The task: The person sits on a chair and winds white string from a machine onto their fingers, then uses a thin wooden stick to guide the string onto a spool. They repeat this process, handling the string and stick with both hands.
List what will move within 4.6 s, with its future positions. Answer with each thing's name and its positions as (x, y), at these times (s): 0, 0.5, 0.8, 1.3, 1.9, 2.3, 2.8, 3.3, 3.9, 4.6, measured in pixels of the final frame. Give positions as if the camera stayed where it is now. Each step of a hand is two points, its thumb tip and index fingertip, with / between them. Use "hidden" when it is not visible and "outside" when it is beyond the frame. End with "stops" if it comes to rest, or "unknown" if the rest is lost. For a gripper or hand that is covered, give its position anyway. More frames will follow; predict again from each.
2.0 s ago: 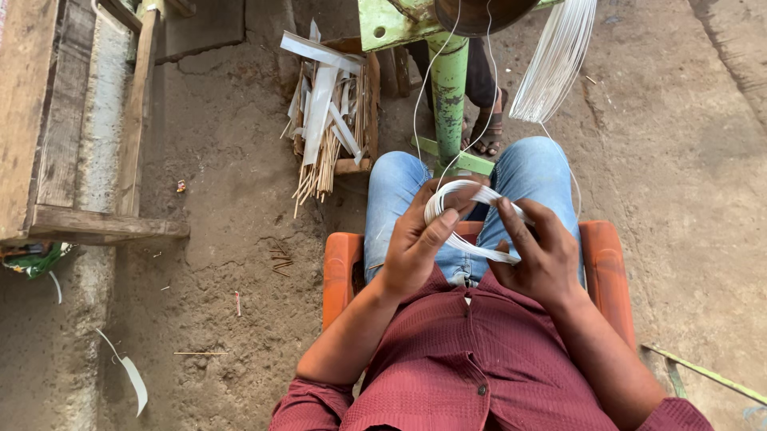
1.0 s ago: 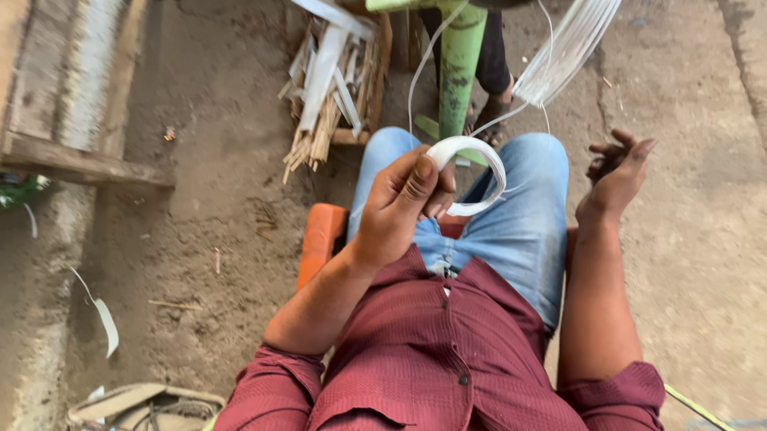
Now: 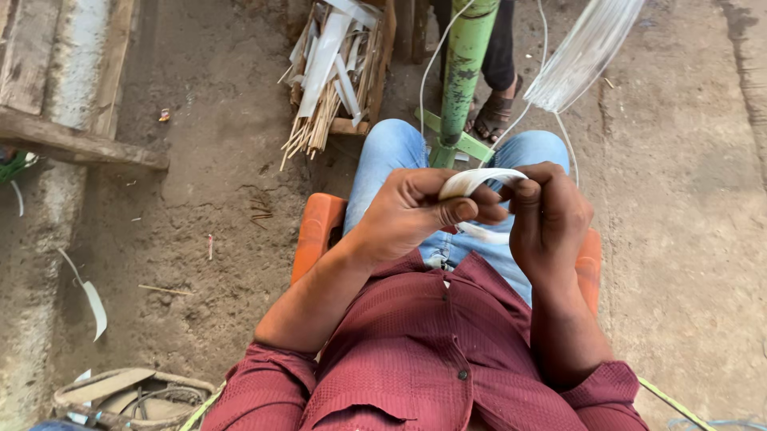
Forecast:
white wire coil: (482, 204) (483, 211) (479, 194) (496, 171) (498, 178) (501, 183) (502, 188) (498, 183) (495, 180) (483, 190)
left hand: (468, 208)/(489, 195) (472, 209)/(511, 170) (465, 178)/(499, 135) (471, 159)/(505, 108) (459, 152)/(508, 128) (419, 123)/(500, 123) (436, 169)/(494, 129) (436, 171)/(480, 123) (437, 162)/(475, 117) (428, 173)/(473, 129)
right hand: (523, 172)/(516, 182) (515, 176)/(509, 175) (519, 172)/(521, 183) (470, 214)/(488, 184) (463, 223)/(469, 216) (461, 227)/(462, 215) (464, 233)/(474, 233) (463, 230)/(466, 227) (695, 164)/(674, 146) (564, 249)/(552, 232)

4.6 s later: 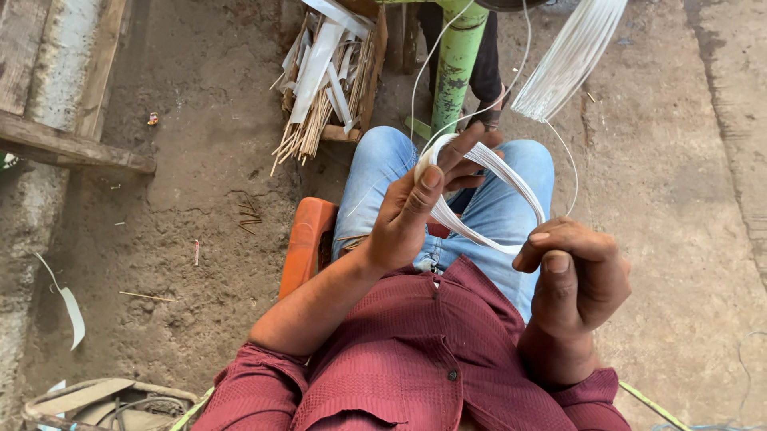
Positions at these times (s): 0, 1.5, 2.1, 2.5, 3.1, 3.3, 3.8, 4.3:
left hand: (428, 176)/(471, 134) (433, 182)/(478, 146) (434, 180)/(476, 145) (431, 182)/(474, 149) (433, 181)/(476, 147) (431, 180)/(478, 143) (433, 180)/(474, 149) (435, 181)/(476, 149)
right hand: (560, 252)/(548, 236) (527, 245)/(522, 232) (526, 240)/(523, 228) (588, 271)/(601, 208) (574, 349)/(572, 197) (610, 334)/(585, 201) (606, 322)/(617, 186) (605, 326)/(593, 185)

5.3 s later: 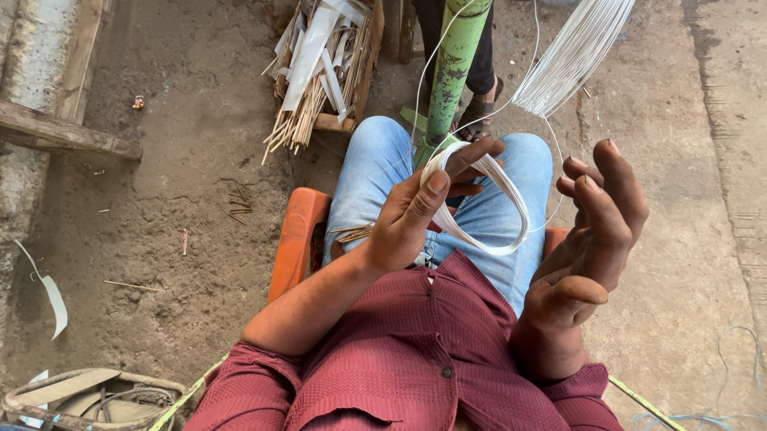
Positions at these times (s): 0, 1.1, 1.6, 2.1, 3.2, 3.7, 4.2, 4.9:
left hand: (435, 178)/(477, 146) (431, 175)/(471, 139) (430, 174)/(466, 141) (417, 176)/(456, 140) (426, 183)/(466, 148) (428, 183)/(468, 148) (430, 185)/(474, 151) (435, 193)/(474, 146)
right hand: (599, 298)/(578, 186) (468, 62)/(507, 46) (463, 3)/(492, 36) (529, 151)/(549, 193) (731, 360)/(684, 328) (717, 350)/(677, 322) (711, 342)/(676, 317) (598, 263)/(617, 231)

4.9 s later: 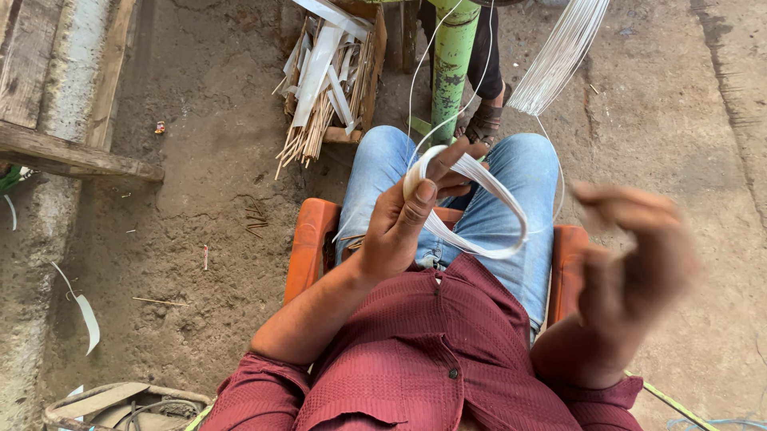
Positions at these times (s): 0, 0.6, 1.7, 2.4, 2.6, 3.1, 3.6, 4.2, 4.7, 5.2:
white wire coil: (465, 201) (451, 201) (465, 211) (480, 197) (482, 157) (506, 144) (534, 97) (558, 66) (557, 74) (554, 77)
left hand: (425, 187)/(462, 140) (425, 174)/(460, 143) (412, 183)/(437, 199) (455, 180)/(468, 175) (464, 128)/(479, 129) (502, 96)/(550, 73) (537, 31)/(583, 9) outside outside outside/(572, 14)
right hand: (584, 245)/(606, 215) (473, 242)/(476, 189) (486, 239)/(490, 194) (498, 157)/(515, 83) (510, 113)/(517, 99) (551, 89)/(569, 83) (569, 88)/(585, 59) (611, 57)/(610, 13) (604, 67)/(615, 8) (607, 50)/(613, 2)

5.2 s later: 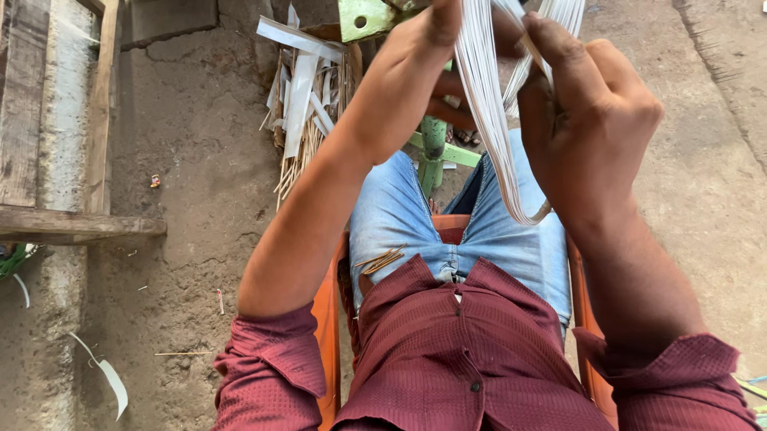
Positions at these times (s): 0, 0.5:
left hand: (452, 16)/(505, 34) (486, 110)/(475, 103)
right hand: (547, 60)/(541, 18) (560, 44)/(536, 6)

